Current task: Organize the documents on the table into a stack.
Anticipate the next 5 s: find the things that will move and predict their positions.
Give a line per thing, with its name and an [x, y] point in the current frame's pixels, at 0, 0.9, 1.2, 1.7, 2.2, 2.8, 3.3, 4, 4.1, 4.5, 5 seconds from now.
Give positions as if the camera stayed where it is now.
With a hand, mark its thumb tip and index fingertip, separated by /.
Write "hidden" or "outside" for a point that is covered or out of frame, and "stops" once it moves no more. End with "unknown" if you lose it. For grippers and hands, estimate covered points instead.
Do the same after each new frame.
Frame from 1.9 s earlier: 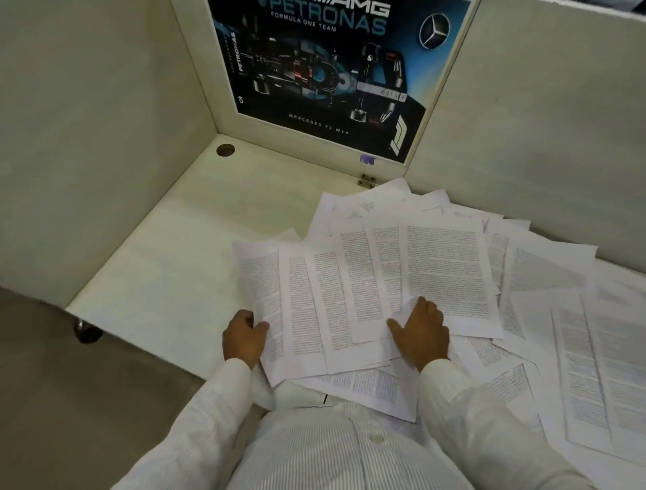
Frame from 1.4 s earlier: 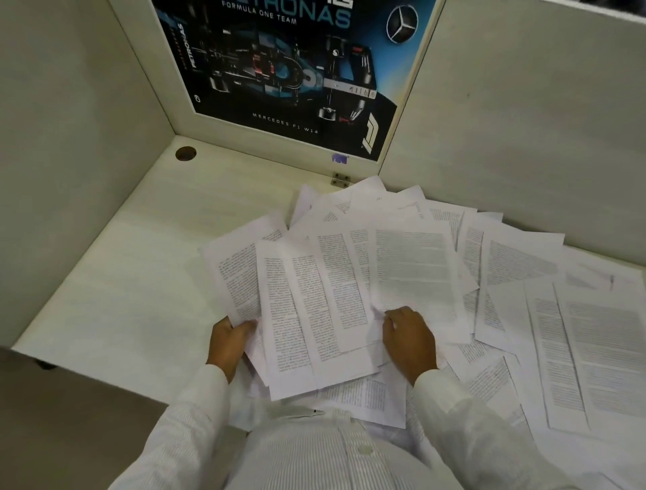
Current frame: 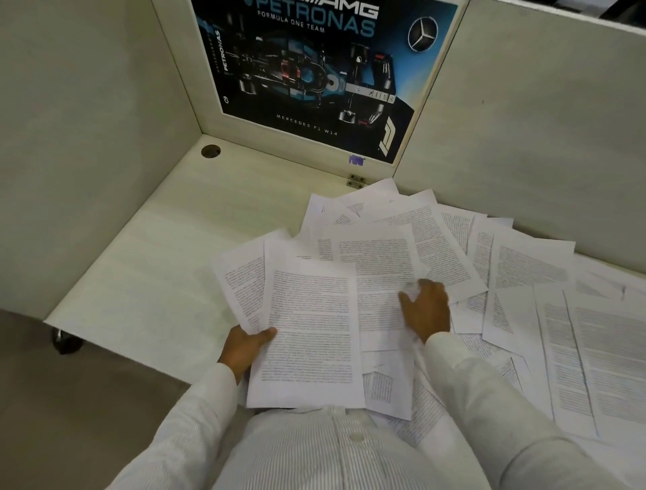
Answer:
stack of printed papers: [306, 328] [284, 333] [279, 338] [288, 327] [317, 322] [346, 335] [370, 378] [372, 229] [398, 255] [407, 240] [357, 208]
left hand: [277, 329]/[269, 318] [254, 340]/[256, 330] [249, 337]/[246, 332] [263, 332]/[256, 323] [294, 329]/[293, 315] [321, 321]/[321, 315] [342, 357]/[348, 350] [385, 296]/[368, 260] [431, 309]/[402, 269] [446, 288]/[422, 257] [396, 293]/[379, 275]
right hand: [399, 293]/[418, 284] [371, 306]/[378, 295] [377, 292]/[398, 268] [359, 345]/[359, 352] [358, 305]/[356, 295] [410, 321]/[391, 306] [430, 347]/[414, 335] [468, 361]/[432, 339] [482, 346]/[456, 315] [538, 310]/[504, 280] [498, 287]/[471, 265]

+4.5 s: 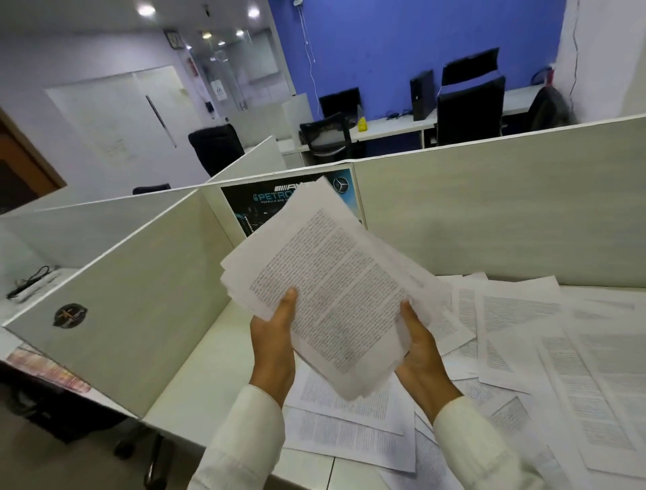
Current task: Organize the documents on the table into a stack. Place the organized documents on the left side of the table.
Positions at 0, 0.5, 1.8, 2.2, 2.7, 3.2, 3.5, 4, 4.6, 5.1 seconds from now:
stack of printed papers: [325, 288] [294, 277] [244, 386] [243, 382] [237, 386] stops
stack of printed papers: [351, 416] [351, 416] [351, 416] [351, 416] [290, 355] [300, 346] [295, 333] [287, 322] [300, 306] [289, 303]
left hand: [293, 288]/[286, 279] [286, 302]/[274, 294] [198, 369]/[198, 364] [247, 384]/[251, 380] [298, 381]/[284, 378] [293, 386]/[291, 388] [281, 374]/[273, 389] [304, 393]/[301, 387] [315, 375]/[311, 375] [292, 369]/[288, 373]
right hand: [398, 305]/[391, 297] [369, 297]/[365, 292] [253, 372]/[261, 362] [307, 399]/[315, 389] [384, 416]/[413, 412] [384, 399]/[389, 398] [371, 401]/[370, 399] [375, 356]/[387, 362] [388, 358]/[405, 347] [396, 333]/[400, 333]

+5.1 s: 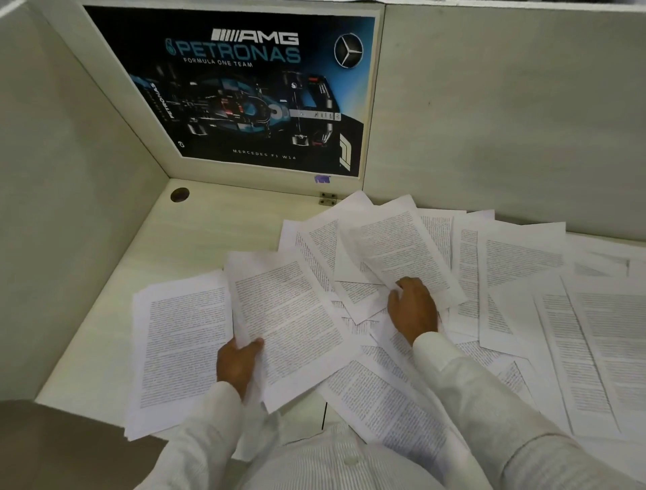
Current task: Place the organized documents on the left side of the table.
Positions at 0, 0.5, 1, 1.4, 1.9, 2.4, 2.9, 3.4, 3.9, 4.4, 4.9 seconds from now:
stack of printed papers: [291, 323] [268, 331] [266, 338] [289, 363] [296, 389] [304, 382] [283, 379] [273, 387] [275, 401] [272, 406] [254, 394]
left hand: [261, 338]/[253, 337] [243, 351]/[235, 349] [249, 355]/[244, 349] [268, 380]/[263, 371] [261, 411]/[258, 403] [259, 383]/[260, 382] [256, 385]/[253, 371] [248, 397]/[248, 382] [251, 410]/[247, 398] [247, 417]/[246, 405] [234, 420]/[239, 409]
right hand: [395, 291]/[397, 289] [330, 301]/[350, 283] [362, 282]/[366, 292] [292, 389]/[302, 411] [316, 402]/[336, 424] [355, 358]/[360, 349] [362, 358]/[369, 346] [346, 344]/[351, 319] [331, 342]/[350, 310] [365, 313]/[361, 315] [334, 415]/[309, 423]

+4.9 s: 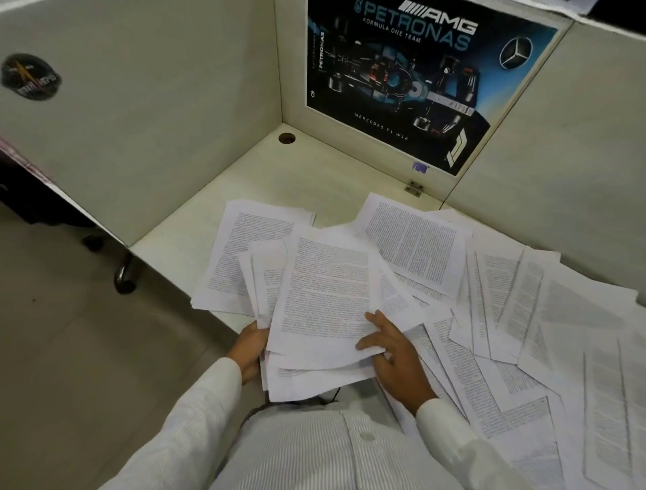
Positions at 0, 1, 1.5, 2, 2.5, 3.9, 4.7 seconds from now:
stack of printed papers: [323, 303] [356, 316] [349, 345] [338, 352] [319, 328] [344, 298] [468, 171]
left hand: [287, 324]/[291, 319] [306, 302]/[312, 297] [304, 333]/[302, 327] [296, 328]/[297, 334] [281, 316]/[287, 307] [342, 263]/[351, 261] [427, 175]/[422, 161]
right hand: [377, 353]/[356, 347] [396, 338]/[391, 318] [402, 384]/[392, 365] [377, 375]/[376, 364] [356, 358]/[361, 358] [397, 280]/[395, 265] [491, 277]/[471, 286]

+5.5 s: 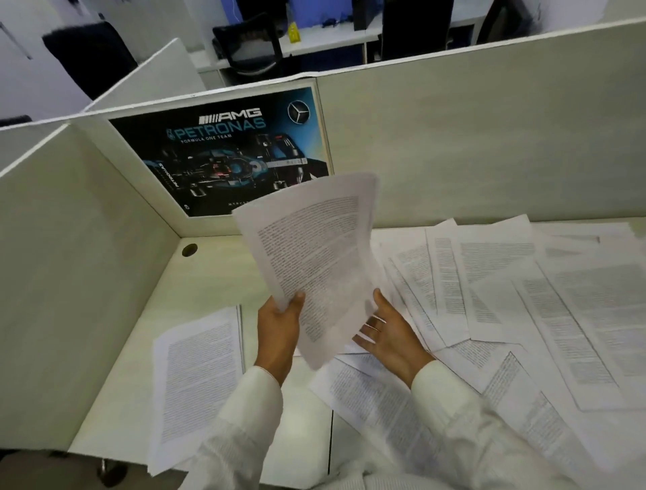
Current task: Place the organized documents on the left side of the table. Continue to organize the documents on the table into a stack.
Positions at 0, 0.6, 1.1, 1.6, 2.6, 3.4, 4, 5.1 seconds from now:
stack of printed papers: [315, 263] [297, 346] [257, 359] [207, 381] [196, 376] stops
stack of printed papers: [307, 315] [307, 315] [307, 315] [307, 315] [291, 289] [298, 273] [267, 321] [254, 377]
left hand: [304, 289]/[301, 281] [244, 349]/[254, 341] [200, 385]/[202, 373] [145, 404]/[144, 387] [262, 350]/[264, 340] [292, 317]/[291, 318] [279, 350]/[279, 343] [267, 391]/[281, 374]
right hand: [370, 291]/[360, 305] [310, 329]/[306, 324] [269, 362]/[261, 351] [227, 387]/[231, 367] [324, 352]/[336, 317] [310, 319]/[315, 318] [259, 363]/[283, 356] [307, 386]/[314, 369]

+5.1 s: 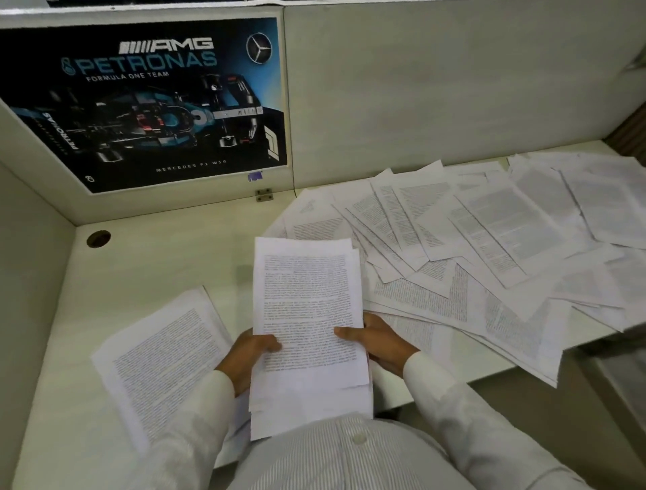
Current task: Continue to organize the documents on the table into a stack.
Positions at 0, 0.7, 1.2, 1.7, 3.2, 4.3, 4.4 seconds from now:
stack of printed papers: [310, 323] [308, 333] [298, 330] [328, 327] [237, 138] [275, 253] [275, 279]
left hand: [288, 350]/[289, 334] [294, 340]/[283, 338] [299, 346]/[285, 342] [317, 351]/[305, 347] [257, 187]/[253, 181] [256, 259]/[252, 251] [249, 281]/[246, 271]
right hand: [332, 329]/[328, 315] [412, 319]/[423, 294] [433, 286]/[426, 287] [358, 336]/[346, 319] [357, 212]/[353, 217] [342, 256]/[348, 243] [331, 268]/[330, 256]

